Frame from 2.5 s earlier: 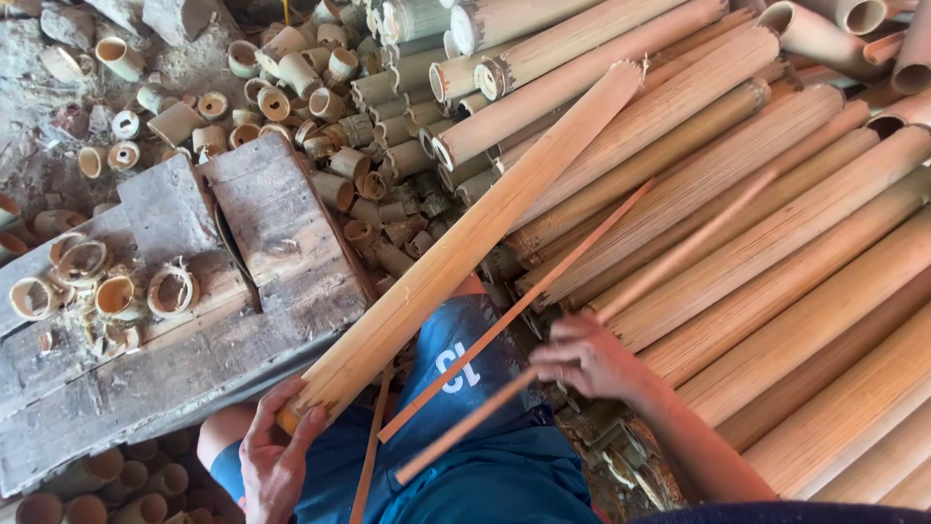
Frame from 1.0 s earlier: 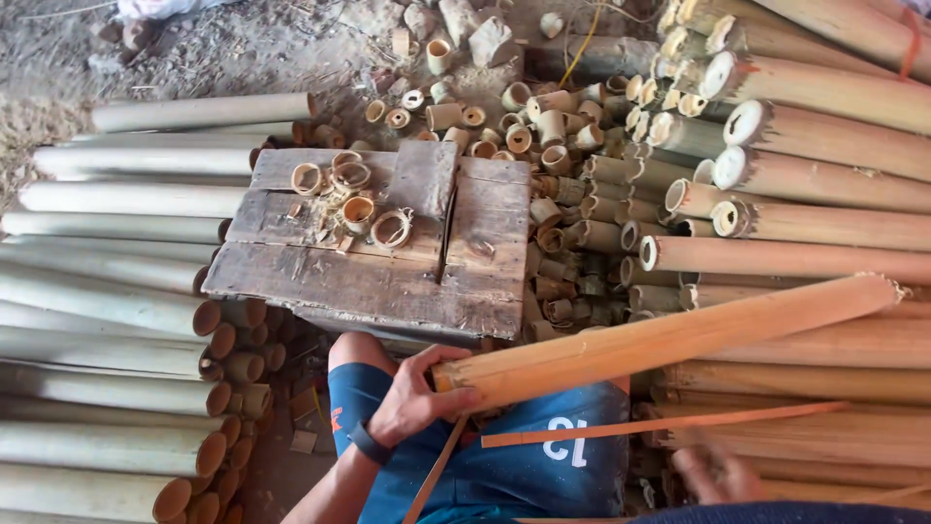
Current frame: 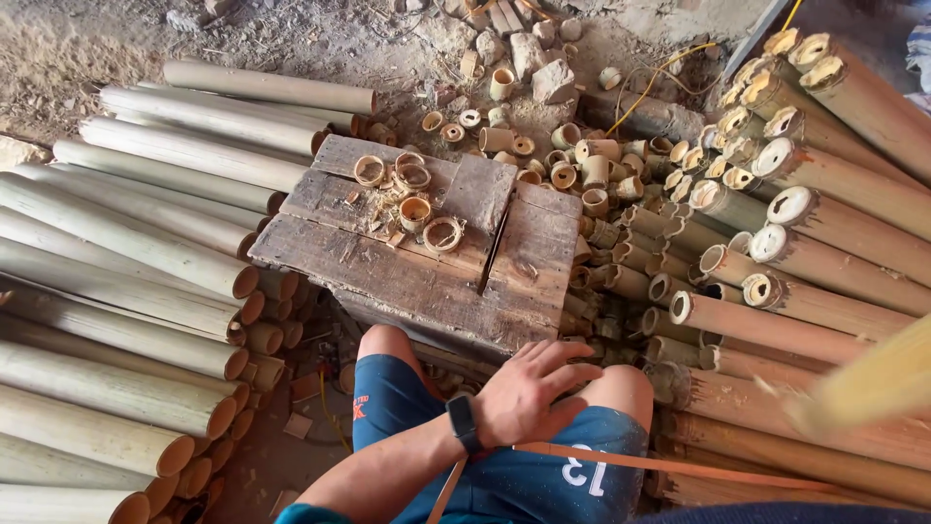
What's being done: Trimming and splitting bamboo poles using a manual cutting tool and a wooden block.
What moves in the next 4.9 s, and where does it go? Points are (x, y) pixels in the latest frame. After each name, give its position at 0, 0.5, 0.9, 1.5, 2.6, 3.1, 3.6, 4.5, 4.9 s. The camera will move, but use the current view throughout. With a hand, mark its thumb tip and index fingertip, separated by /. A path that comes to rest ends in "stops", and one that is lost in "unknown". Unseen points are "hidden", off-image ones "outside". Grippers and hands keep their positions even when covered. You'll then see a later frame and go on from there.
tan bamboo pole with a yellowish node end: (870, 384) (670, 368) (661, 368) (660, 352) (647, 317) (642, 325) (651, 321) (651, 312) (651, 301)
left hand: (578, 407)/(595, 372) (579, 331)/(600, 296) (567, 342)/(586, 307) (561, 335)/(574, 290) (557, 296)/(566, 270) (555, 308)/(573, 273) (564, 328)/(578, 276) (564, 296)/(575, 266) (563, 308)/(573, 261)
right hand: (858, 377)/(879, 355) (687, 413)/(702, 356) (672, 404)/(684, 352) (673, 390)/(682, 333) (671, 354)/(674, 310) (670, 360)/(681, 310) (718, 344)/(727, 291) (671, 346)/(681, 304) (665, 334)/(679, 301)

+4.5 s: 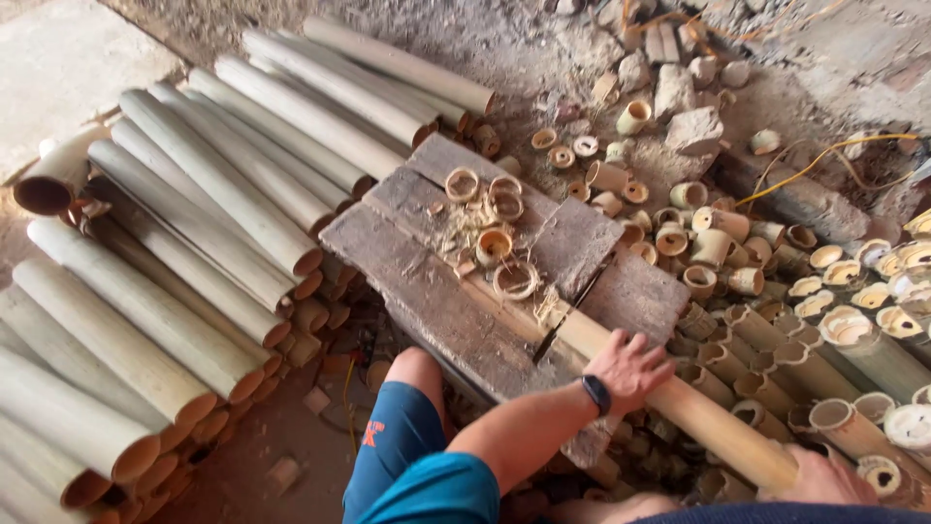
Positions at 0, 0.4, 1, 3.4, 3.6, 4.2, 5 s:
tan bamboo pole with a yellowish node end: (749, 448) (754, 437) (747, 442) outside outside outside outside
left hand: (646, 388)/(671, 360) (641, 402)/(671, 353) (641, 408)/(666, 352) (514, 490)/(501, 446) (512, 495)/(504, 470) (505, 497)/(491, 494) outside/(488, 502)
right hand: (759, 495)/(788, 446) (759, 481)/(789, 446) (737, 474)/(770, 458) outside outside unknown

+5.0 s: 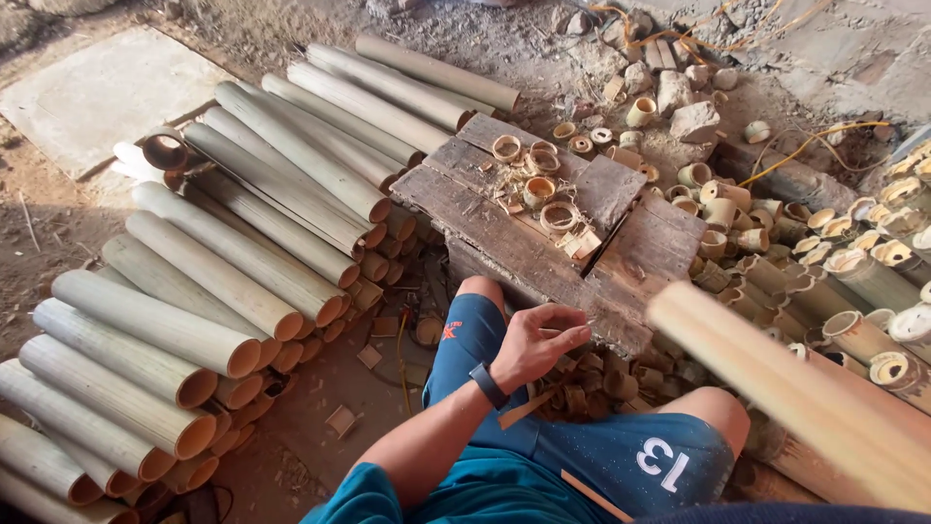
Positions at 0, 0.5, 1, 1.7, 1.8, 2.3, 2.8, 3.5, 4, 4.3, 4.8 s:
tan bamboo pole with a yellowish node end: (786, 372) (810, 345) (705, 381) (797, 430) (808, 443) (821, 484) (800, 446) (775, 351) (776, 341) stops
thin bamboo measuring stick: hidden hidden (721, 359) (816, 416) (820, 424) (837, 465) (821, 441) (790, 350) (792, 340) (784, 344) (785, 343)
frayed bamboo ring offcut: (560, 217) (560, 217) (560, 217) (599, 211) (603, 212) (581, 240) hidden hidden hidden hidden hidden
left hand: (583, 332)/(582, 314) (695, 349)/(718, 279) (666, 294)/(658, 289) (606, 261)/(614, 225) (612, 264)/(619, 232) (575, 244)/(587, 227) (720, 194)/(731, 169) (597, 276)/(616, 235) (620, 243)/(609, 240) (619, 231)/(604, 238) (620, 222)/(605, 232)

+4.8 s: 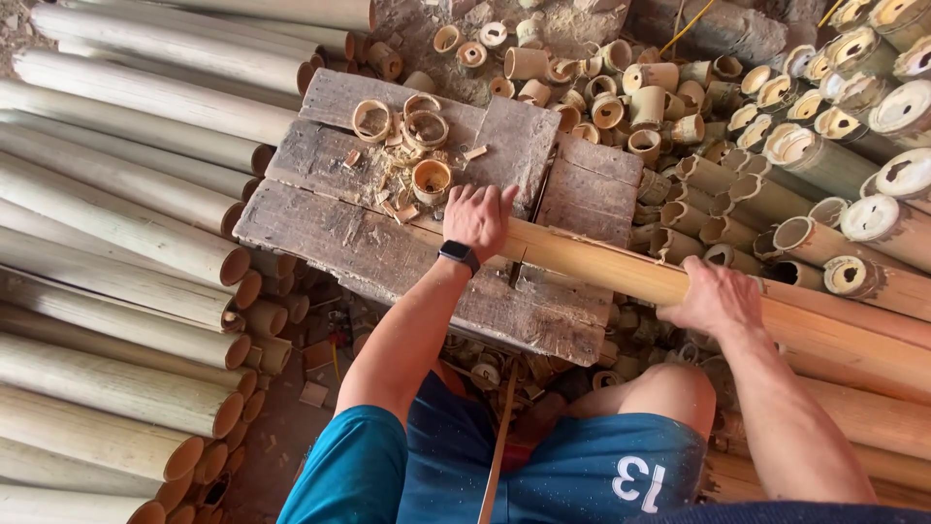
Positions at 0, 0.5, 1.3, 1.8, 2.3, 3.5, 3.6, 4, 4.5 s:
tan bamboo pole with a yellowish node end: (713, 295) (710, 289) (738, 330) (655, 334) hidden (913, 504) outside outside outside
thin bamboo measuring stick: (727, 279) (725, 271) (752, 318) (669, 316) hidden outside outside outside outside
short bamboo end piece with a node: hidden hidden (503, 242) (446, 317) (277, 295) hidden hidden hidden hidden
left hand: (510, 191)/(497, 204) (508, 196)/(495, 205) (510, 218)/(492, 214) (469, 319)/(453, 299) (335, 312)/(268, 287) outside/(663, 490) outside/(706, 508) outside outside/(675, 517)
right hand: (659, 313)/(690, 271) (647, 316)/(692, 269) (665, 344)/(688, 294) (665, 383)/(690, 334) unknown

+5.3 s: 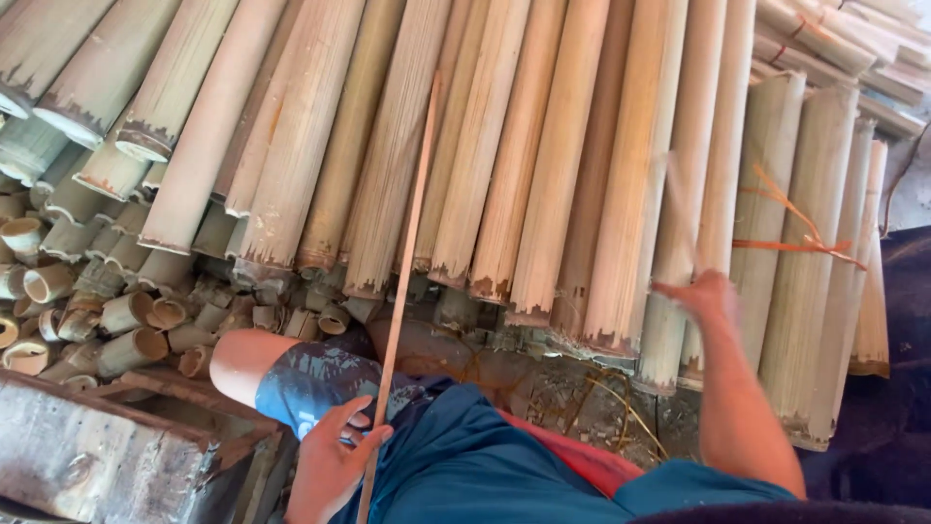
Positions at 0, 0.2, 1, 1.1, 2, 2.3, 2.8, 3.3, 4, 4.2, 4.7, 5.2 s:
tan bamboo pole with ragged dark ends: (687, 182) (685, 183) (300, 288) (296, 308) (311, 350) (290, 335) (239, 315) (209, 314) (221, 309) (225, 300) (294, 281) (350, 315)
thin bamboo measuring stick: (695, 255) (688, 257) (459, 286) (442, 274) hidden hidden hidden (201, 284) (224, 268) (241, 274) (284, 290) (329, 306)
left hand: (385, 431)/(366, 400) (376, 424)/(355, 390) (305, 512)/(269, 439) outside/(235, 465) outside outside (222, 430)/(148, 435) (196, 425)/(127, 425) (204, 423)/(117, 437) (204, 420)/(135, 413) outside outside
right hand: (654, 285)/(701, 289) (656, 286)/(690, 292) (408, 312)/(393, 282) (375, 337)/(352, 317) (359, 361)/(296, 340) (362, 295)/(311, 279) (287, 313)/(232, 292) (258, 322)/(197, 282) (274, 315)/(229, 263) (267, 320)/(221, 268) (322, 318)/(283, 285) (373, 330)/(326, 310)

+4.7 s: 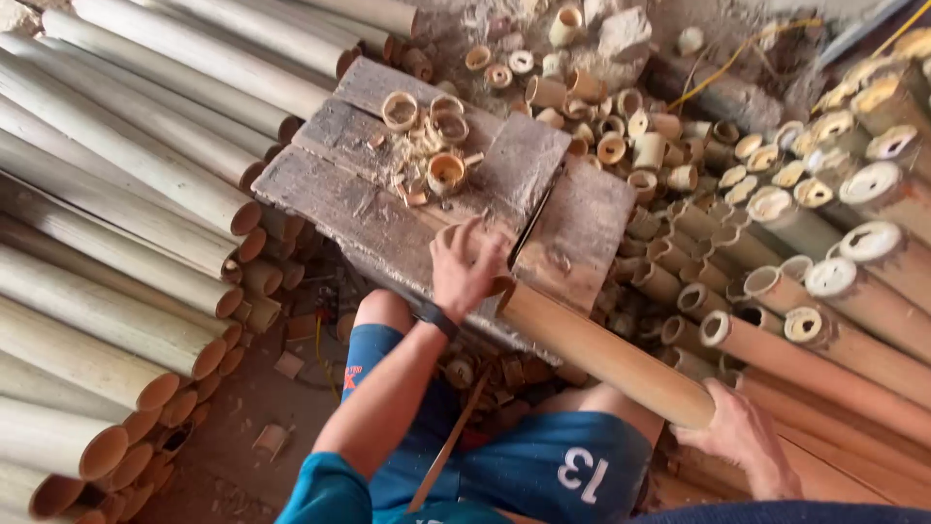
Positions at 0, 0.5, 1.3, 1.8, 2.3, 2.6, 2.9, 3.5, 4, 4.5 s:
tan bamboo pole with ragged dark ends: (706, 408) (685, 472) (709, 481) (723, 488) (643, 382) (615, 345) (648, 373) (681, 345) (672, 332) (675, 322)
thin bamboo measuring stick: (700, 399) (693, 450) (712, 462) (724, 464) (655, 367) (631, 332) (659, 354) (686, 328) (683, 316) (685, 307)
left hand: (504, 254)/(483, 225) (549, 293)/(520, 268) (526, 384)/(518, 378) (571, 385)/(556, 355) (690, 426)/(710, 323) (597, 305)/(591, 296) (592, 305)/(585, 311) (577, 328)/(591, 276) (579, 316)/(590, 260) (591, 313)/(591, 255)
right hand: (676, 437)/(699, 394) (667, 491)/(688, 445) (695, 466)/(705, 440) unknown

